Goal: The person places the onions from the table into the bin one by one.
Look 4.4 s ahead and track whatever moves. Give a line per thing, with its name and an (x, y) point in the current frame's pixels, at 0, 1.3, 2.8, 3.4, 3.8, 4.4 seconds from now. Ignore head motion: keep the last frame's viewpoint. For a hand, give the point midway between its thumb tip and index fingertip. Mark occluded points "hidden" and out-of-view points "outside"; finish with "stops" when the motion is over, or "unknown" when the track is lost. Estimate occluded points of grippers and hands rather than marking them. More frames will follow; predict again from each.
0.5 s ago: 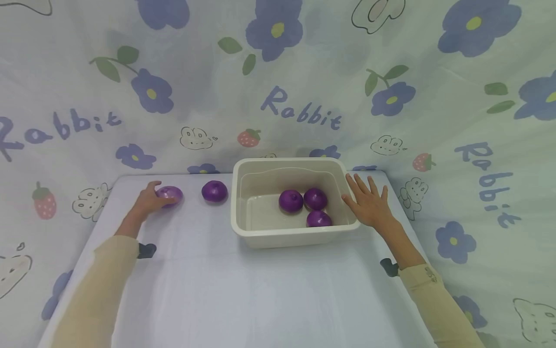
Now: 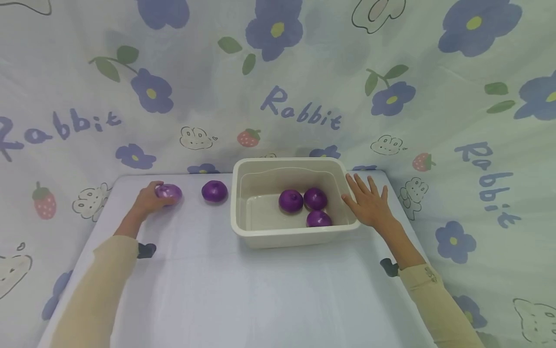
light purple onion: (168, 193) (195, 164) (289, 161) (299, 173) (302, 184) (301, 200)
left hand: (155, 192) (185, 162) (281, 160) (292, 174) (295, 185) (293, 201)

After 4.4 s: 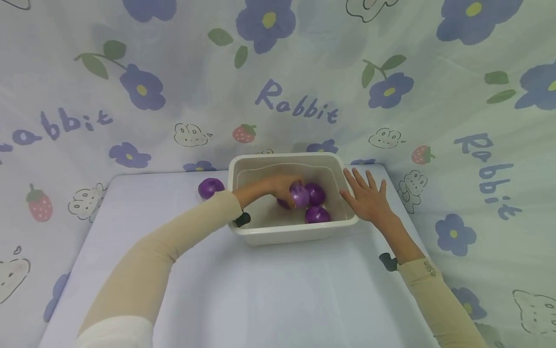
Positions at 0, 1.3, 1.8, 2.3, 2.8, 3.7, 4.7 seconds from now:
light purple onion: (298, 196) (294, 216) stops
left hand: (289, 197) (285, 216) (286, 218) (288, 218) (290, 201) (226, 154) (203, 182)

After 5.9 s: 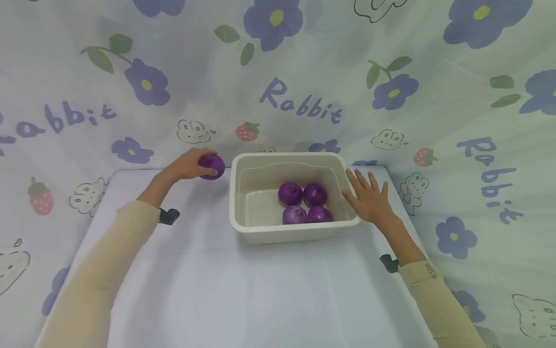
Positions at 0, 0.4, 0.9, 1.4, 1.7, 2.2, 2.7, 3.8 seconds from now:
dark purple onion: (211, 166) (226, 154) (255, 153) (274, 166) (277, 173) (270, 179) (269, 184) (266, 188)
left hand: (206, 163) (220, 151) (251, 151) (271, 164) (272, 172) (261, 178) (259, 182) (257, 185)

